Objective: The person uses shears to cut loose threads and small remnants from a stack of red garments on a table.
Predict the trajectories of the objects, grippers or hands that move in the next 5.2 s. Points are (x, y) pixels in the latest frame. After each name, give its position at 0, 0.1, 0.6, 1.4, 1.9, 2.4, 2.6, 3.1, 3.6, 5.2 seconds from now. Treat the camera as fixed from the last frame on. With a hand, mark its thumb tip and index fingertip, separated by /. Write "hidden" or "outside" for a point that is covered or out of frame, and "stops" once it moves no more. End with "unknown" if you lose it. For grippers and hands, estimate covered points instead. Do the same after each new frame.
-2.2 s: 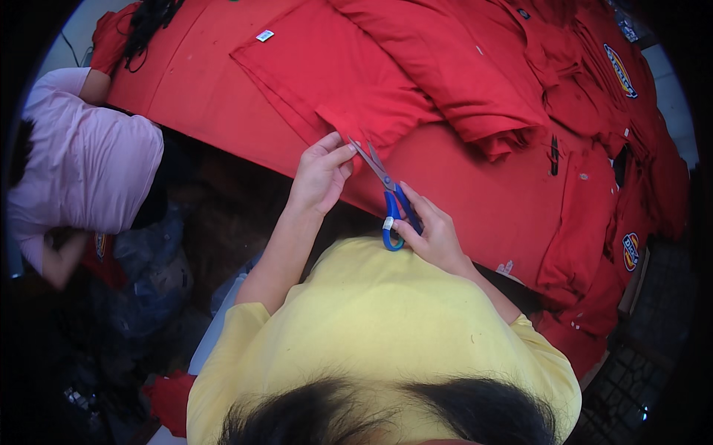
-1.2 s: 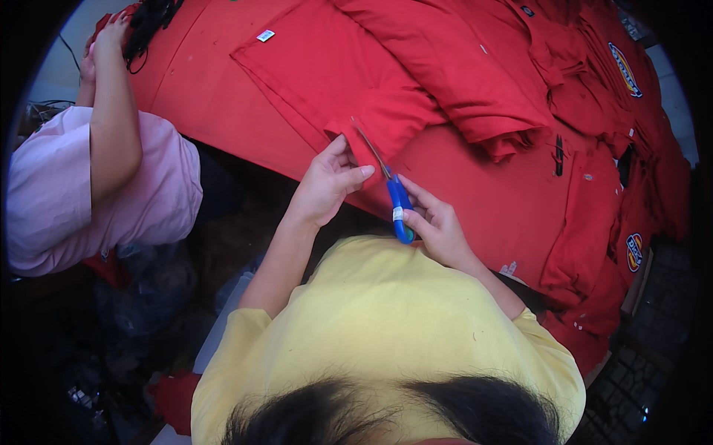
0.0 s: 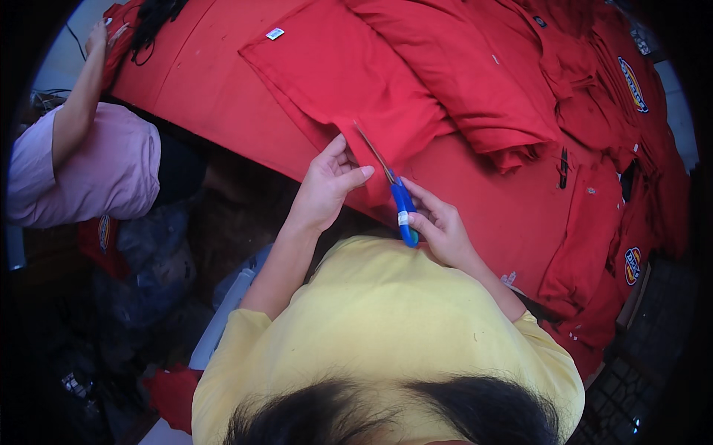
blue-handled scissors: (397, 187) (397, 186) (394, 180) (379, 154) (370, 133) (361, 117) (358, 118) (350, 109) (382, 87) (561, 177)
red T-shirt: (350, 82) (350, 83) (349, 83) (345, 81) (345, 76) (343, 74) (343, 74) (342, 73) (338, 85) outside
stack of red T-shirts: (477, 76) (477, 76) (477, 76) (477, 76) (477, 76) (477, 76) (477, 76) (477, 76) (477, 76) (465, 55)
left hand: (368, 165)/(370, 134) (366, 162)/(366, 129) (361, 155)/(361, 122) (353, 136)/(353, 107) (343, 116)/(341, 89) (330, 100)/(328, 76) (321, 90)/(318, 67) (326, 99)/(318, 70) (329, 127)/(320, 116) (383, 38)/(375, 47)
right hand: (406, 218)/(404, 183) (407, 218)/(405, 186) (406, 210)/(402, 181) (391, 181)/(388, 152) (385, 160)/(380, 133) (377, 146)/(372, 120) (372, 143)/(368, 115) (367, 130)/(359, 108) (395, 116)/(391, 93) (541, 178)/(554, 175)

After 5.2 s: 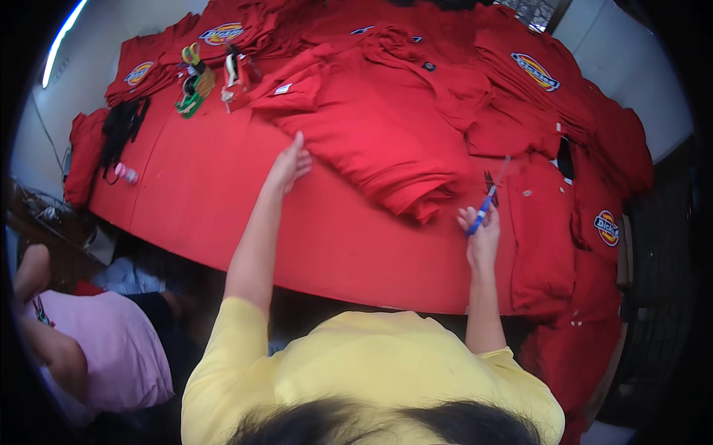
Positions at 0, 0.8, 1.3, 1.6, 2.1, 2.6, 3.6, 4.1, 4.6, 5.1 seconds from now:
blue-handled scissors: (488, 200) (520, 207) (510, 206) stops
stack of red T-shirts: (379, 128) (398, 171) (387, 170) (383, 185) (350, 212) (342, 212) (365, 199) stops
left hand: (303, 139)/(302, 147) (335, 215)/(336, 212) (376, 180)/(380, 133) (347, 193)/(344, 160) (308, 306)/(314, 275) (312, 323)/(306, 297) (277, 215)/(253, 195) unknown
right hand: (472, 210)/(486, 201) (517, 211)/(520, 215) (436, 186)/(453, 157) (442, 218)/(447, 195) (369, 154)/(360, 140) (380, 81)/(391, 66) (281, 178)/(272, 163) (218, 139)/(220, 136) (469, 138)/(475, 138) (495, 190)/(505, 184)

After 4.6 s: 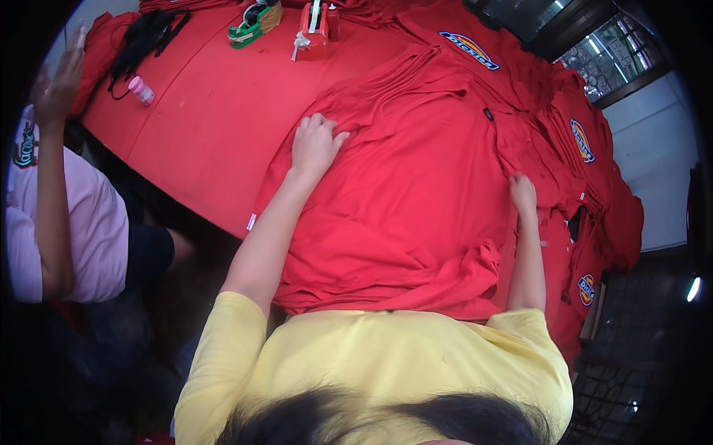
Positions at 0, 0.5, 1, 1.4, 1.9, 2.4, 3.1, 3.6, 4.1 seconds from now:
black thread snips: (518, 233) (518, 233) (518, 233) (518, 233) (500, 258) (515, 257) (531, 230) (348, 138) (352, 133)
left hand: (340, 136)/(333, 125) (330, 124)/(327, 130) (320, 125)/(322, 128) (322, 126)/(324, 128) (322, 124)/(324, 129) (335, 125)/(336, 130) (326, 124)/(328, 129) stops
right hand: (511, 176)/(514, 176) (511, 225)/(520, 222) (517, 224)/(522, 220) (504, 244)/(507, 232) (502, 247)/(511, 240) (515, 251)/(523, 242) (532, 228)/(530, 228) (351, 149)/(356, 137) (353, 137)/(353, 133)

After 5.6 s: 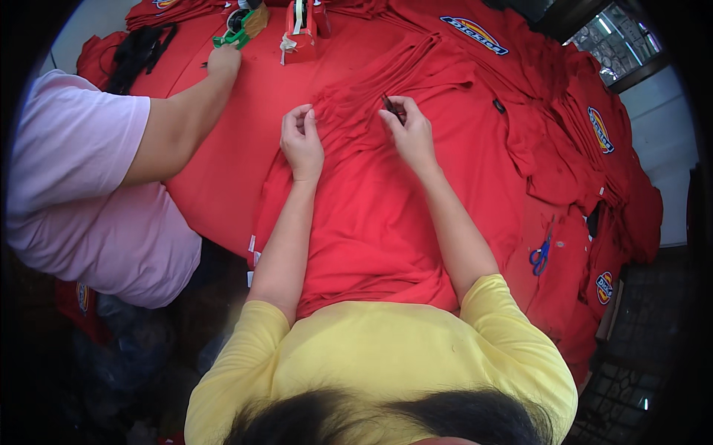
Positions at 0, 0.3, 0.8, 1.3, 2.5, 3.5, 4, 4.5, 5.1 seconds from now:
black thread snips: (392, 109) (375, 108) (376, 116) (360, 110) (361, 112) (344, 128) (342, 131) (507, 167) (529, 208)
left hand: (310, 113)/(311, 111) (332, 116)/(334, 108) (332, 126)/(326, 119) (320, 117)/(314, 118) (310, 123)/(309, 120) (319, 130)/(315, 131) (312, 124)/(310, 125) (227, 180)/(230, 181) (267, 237)/(246, 236)
right hand: (384, 113)/(391, 107) (368, 106)/(371, 101) (368, 110)/(369, 105) (349, 113)/(355, 106) (351, 115)/(359, 107) (344, 133)/(348, 120) (340, 138)/(344, 125) (496, 170)/(503, 161) (539, 217)/(551, 224)

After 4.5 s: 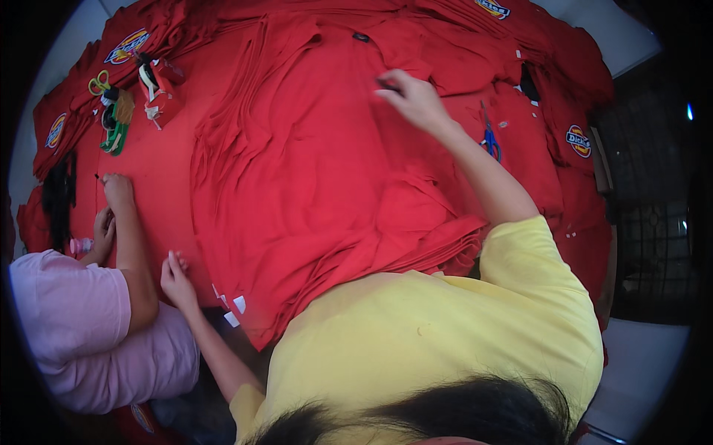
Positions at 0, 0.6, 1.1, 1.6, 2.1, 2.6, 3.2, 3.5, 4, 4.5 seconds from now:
black thread snips: (388, 85) (443, 108) (475, 124) stops
red T-shirt: hidden hidden hidden hidden hidden hidden (299, 172) (303, 178) (319, 231) (310, 168)
stack of red T-shirts: (329, 167) (329, 167) (315, 181) (320, 180) (321, 176) (145, 171) (288, 173) (293, 175) (304, 208) (302, 168)
left hand: (171, 252)/(176, 251) (226, 278)/(213, 287) (251, 292)/(229, 291) (295, 311)/(264, 293) (285, 306)/(263, 285) unknown
right hand: (380, 94)/(386, 82) (469, 111)/(485, 110) (308, 107)/(321, 88) (222, 114)/(232, 78) (256, 71)/(254, 62) unknown

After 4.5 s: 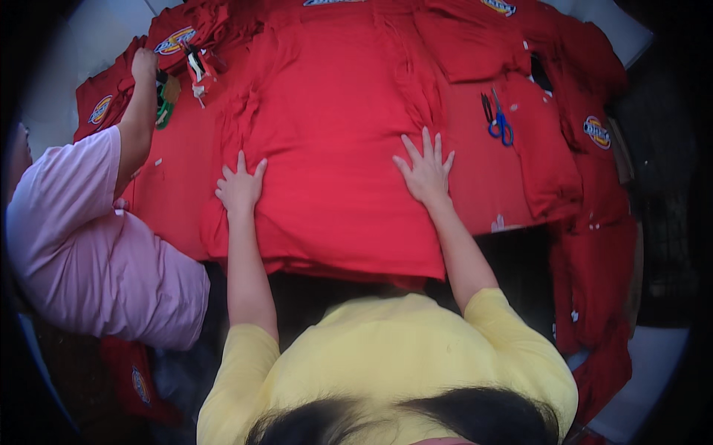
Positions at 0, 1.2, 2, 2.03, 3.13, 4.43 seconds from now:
red T-shirt: (332, 139) (329, 117) (342, 88) (343, 88) (375, 50) (335, 75)
stack of red T-shirts: (329, 150) (329, 134) (347, 117) stops
left hand: (263, 163)/(239, 155) (259, 104)/(236, 100) (210, 143)/(213, 138) (209, 158)/(212, 153) (304, 26)/(301, 27) (247, 86)/(239, 83)
right hand: (399, 157)/(409, 135) (419, 90)/(419, 80) (452, 125)/(453, 124) (455, 134)/(456, 133) (434, 107)/(446, 104) (394, 130)/(393, 120)

